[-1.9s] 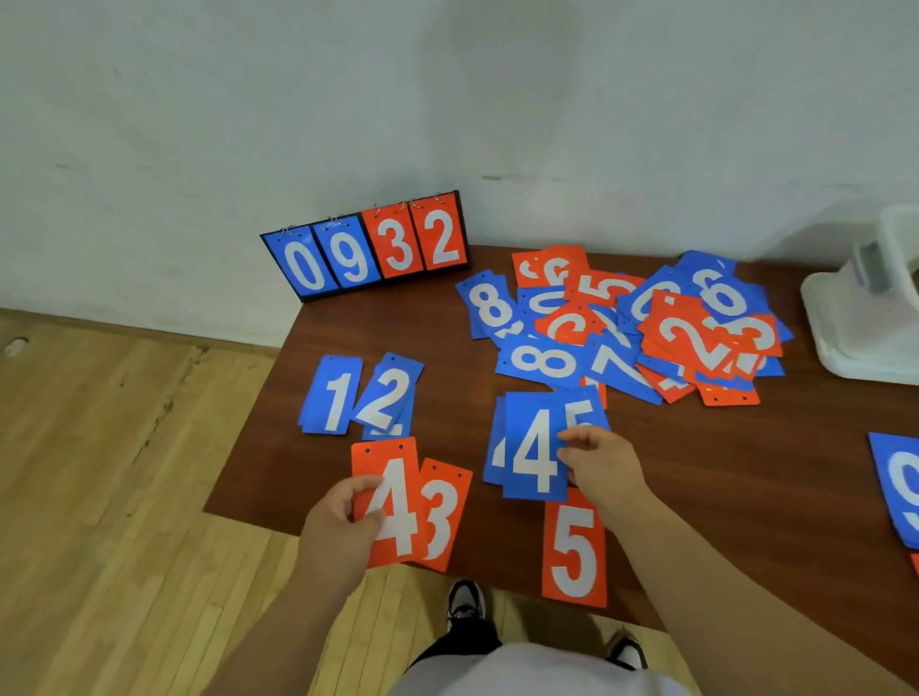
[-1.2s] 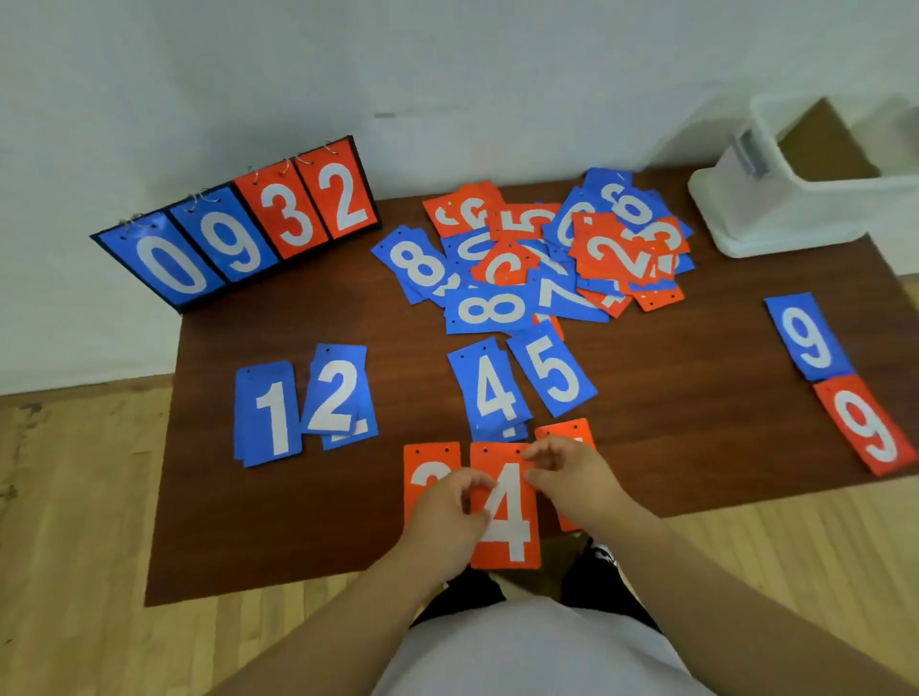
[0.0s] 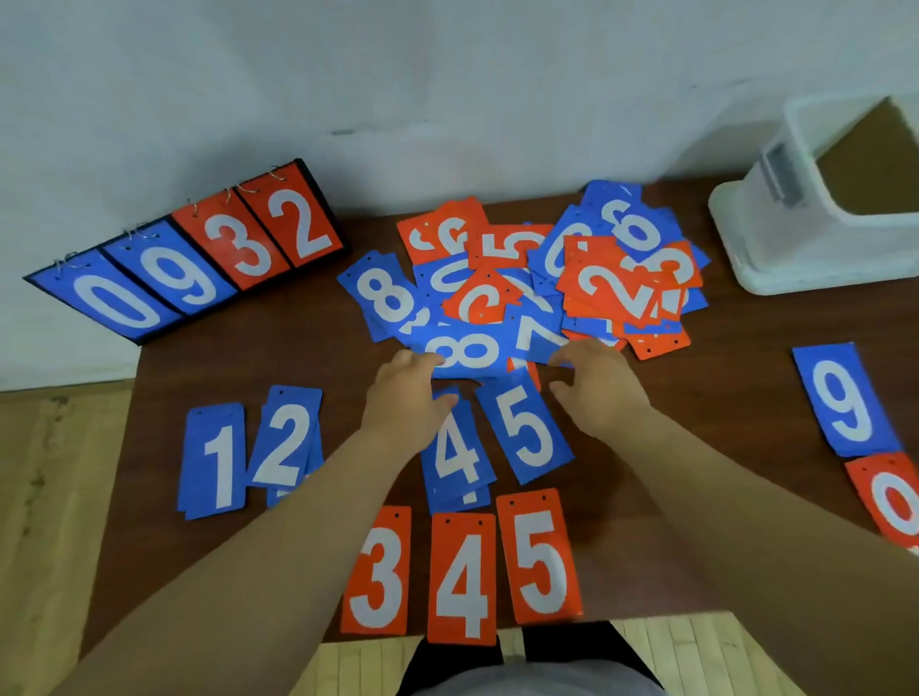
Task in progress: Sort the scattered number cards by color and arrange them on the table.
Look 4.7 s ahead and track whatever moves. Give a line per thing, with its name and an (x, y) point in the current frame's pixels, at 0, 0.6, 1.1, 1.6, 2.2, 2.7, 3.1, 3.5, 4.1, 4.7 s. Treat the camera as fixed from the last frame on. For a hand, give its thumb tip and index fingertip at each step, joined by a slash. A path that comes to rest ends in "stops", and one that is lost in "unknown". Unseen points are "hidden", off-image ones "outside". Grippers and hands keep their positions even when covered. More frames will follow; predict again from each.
blue number 8 card: (462, 350) (471, 347) (448, 320) (390, 378) (356, 496) (376, 510) (514, 488) (665, 442) (738, 465) (784, 408)
blue number 7 card: (537, 336) (544, 333) (540, 315) (515, 309) (446, 475) (499, 519) (634, 516) (795, 449) (774, 399) (708, 407)
left hand: (453, 393)/(438, 354) (465, 369)/(457, 316) (427, 317)/(428, 292) (364, 386)/(362, 362) (327, 489)/(315, 458) (329, 512)/(326, 483) (465, 480)/(476, 458) (621, 433)/(646, 408) (710, 443)/(739, 422) (730, 459)/(712, 409)
right hand: (556, 384)/(554, 362) (544, 343)/(546, 315) (561, 291)/(555, 292) (542, 310)/(547, 304) (475, 463)/(479, 465) (535, 509)/(536, 512) (667, 515)/(671, 516) (822, 439)/(828, 433) (765, 452)/(767, 444) (820, 406)/(802, 383)

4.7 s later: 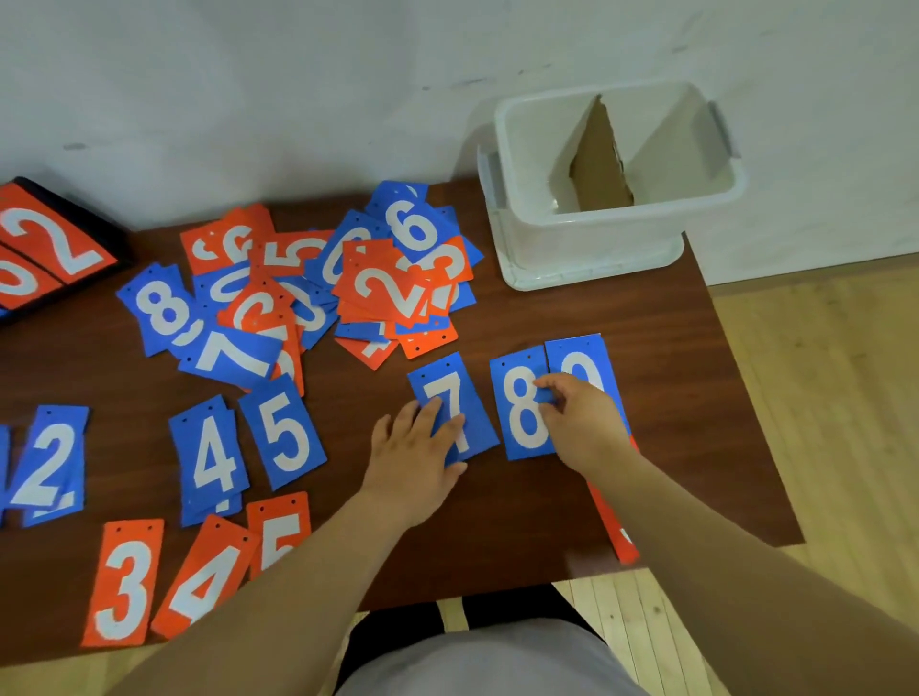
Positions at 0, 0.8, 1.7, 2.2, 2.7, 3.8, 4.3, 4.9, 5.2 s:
blue number 7 card: (452, 406) (430, 405) stops
blue number 7 card: (231, 354) (231, 354) (248, 358) (239, 341) (211, 349) (275, 530) (158, 581) (211, 529) (361, 464)
red number 5 card: hidden hidden (333, 345) (350, 329) (362, 330) (419, 430) (337, 477) (351, 473) (499, 464)
left hand: (464, 456)/(460, 408) (321, 420)/(292, 391) (234, 374)/(239, 320) (222, 320)/(224, 300) (174, 339)/(183, 314) (279, 595)/(249, 551) (116, 587)/(107, 572) (219, 547)/(174, 522) (335, 471)/(289, 405)
right hand: (546, 400)/(539, 379) (421, 382)/(430, 352) (285, 354)/(300, 314) (315, 315)/(336, 278) (319, 311)/(332, 293) (402, 469)/(424, 441) (291, 528)/(298, 495) (319, 513)/(331, 487) (494, 486)/(512, 460)

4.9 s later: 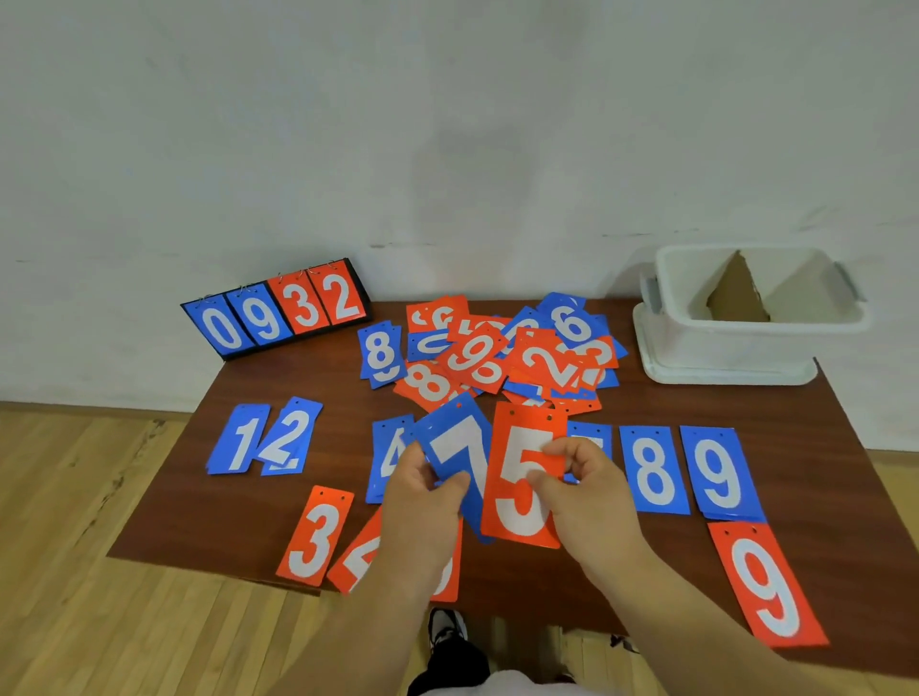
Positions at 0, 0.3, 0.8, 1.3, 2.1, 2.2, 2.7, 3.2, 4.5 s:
blue number 7 card: (459, 456) (531, 469) (589, 462) stops
red number 5 card: (524, 474) (642, 507) (704, 564) (475, 543) (445, 555) (440, 552) stops
left hand: (466, 467)/(453, 437) (517, 464)/(494, 409) (593, 475)/(581, 429) (457, 547)/(458, 525) (403, 542)/(410, 519) (394, 524)/(399, 499) (421, 427)/(419, 405) (482, 356)/(465, 334) (439, 339)/(445, 330)
right hand: (532, 463)/(546, 444) (651, 495)/(667, 478) (718, 550)/(732, 537) (492, 533)/(490, 516) (448, 537)/(457, 520) (442, 526)/(454, 508) (512, 421)/(523, 409) (565, 361)/(594, 351) (623, 349)/(632, 341)

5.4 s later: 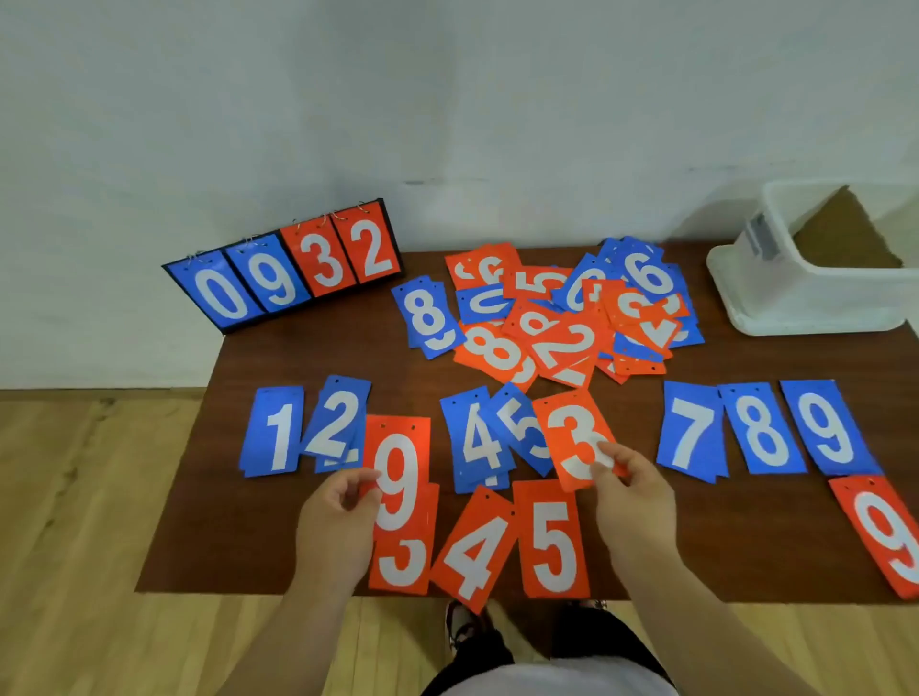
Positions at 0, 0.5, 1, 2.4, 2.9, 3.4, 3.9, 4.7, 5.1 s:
red number 9 card: (395, 478) (355, 545) (297, 549) (882, 531) (887, 536) (888, 521) stops
red number 3 card: (577, 439) (490, 502) (414, 526) (405, 516) stops
blue number 8 card: (422, 310) (422, 310) (422, 310) (422, 310) (422, 310) (422, 310) (422, 310) (408, 304) (379, 310)
blue number 8 card: hidden hidden hidden hidden hidden hidden (448, 335) (439, 334) (413, 333)
red number 8 card: (531, 323) (531, 323) (531, 323) (531, 323) (531, 323) (531, 323) (531, 323) (534, 302) (550, 257)
left hand: (373, 482)/(376, 470) (329, 564)/(330, 551) (269, 558)/(271, 545) (871, 535)/(864, 507) (870, 521)/(856, 498) (578, 418)/(550, 394) (458, 345)/(419, 333) (417, 308)/(406, 294) (368, 306)/(367, 290)
right hand: (600, 455)/(605, 438) (519, 523)/(510, 506) (418, 554)/(419, 533) outside outside/(910, 500) (737, 417)/(727, 400) (563, 352)/(563, 334) (543, 291)/(533, 289) (573, 241)/(570, 230)

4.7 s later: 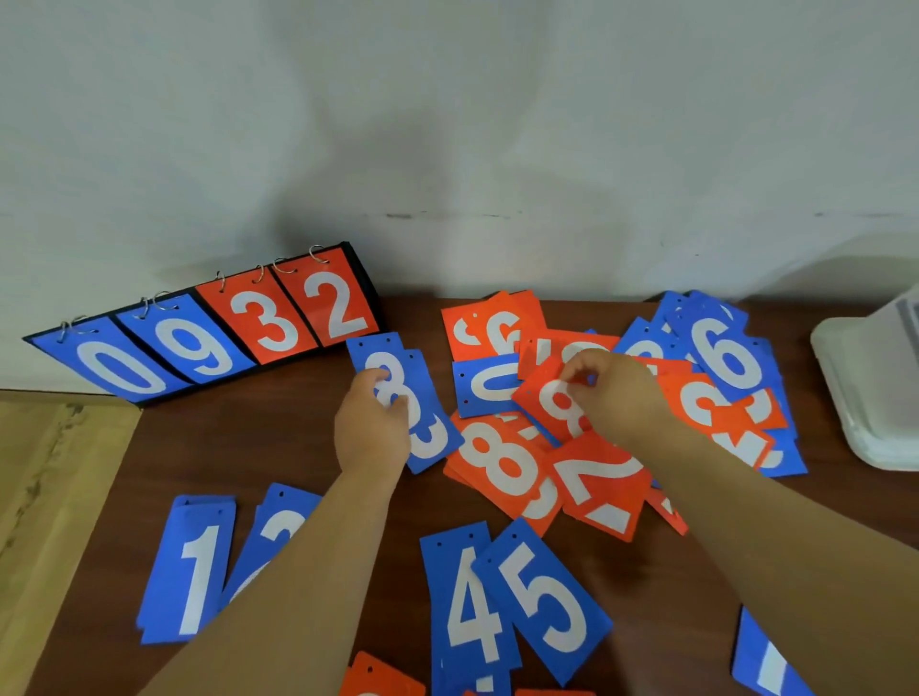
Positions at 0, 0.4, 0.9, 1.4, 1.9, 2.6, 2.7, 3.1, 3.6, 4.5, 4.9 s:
blue number 8 card: (385, 385) (341, 402) (379, 398) (652, 537) outside outside outside outside (894, 614) stops
blue number 8 card: (427, 431) (387, 437) (423, 469) (701, 682) outside outside outside outside (915, 559) hidden hidden
red number 8 card: (563, 397) (595, 352) (661, 363) (794, 680) outside outside outside outside outside outside outside
left hand: (397, 393)/(383, 370) (323, 401)/(325, 373) (361, 410)/(355, 373) (652, 546)/(635, 500) outside outside outside outside/(910, 647) (888, 578)/(882, 528) outside/(755, 677) (650, 692)/(569, 619)
right hand: (576, 381)/(563, 380) (631, 331)/(629, 316) (712, 353)/(712, 336) (786, 599)/(796, 584) outside outside outside outside outside outside (856, 677)/(846, 601)

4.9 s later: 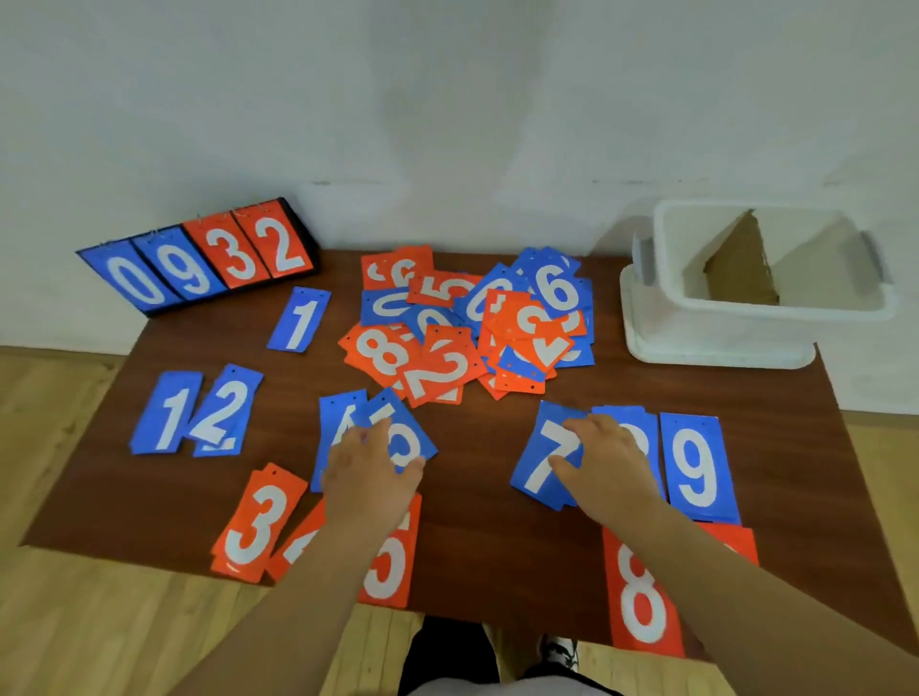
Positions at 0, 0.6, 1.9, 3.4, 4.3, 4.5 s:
blue number 1 card: (299, 319) (299, 319) (253, 399) (81, 457) (148, 414) (148, 414)
red number 2 card: (439, 369) (435, 369) (448, 404) (209, 526) stops
left hand: (418, 453)/(382, 418) (304, 349)/(268, 333) (247, 421)/(243, 394) (59, 477)/(69, 450) (201, 404)/(195, 376) (256, 397)/(245, 368)
right hand: (553, 454)/(567, 420) (432, 368)/(469, 347) (477, 381)/(476, 361) (189, 487)/(194, 471) (299, 418)/(309, 398) (367, 410)/(379, 389)

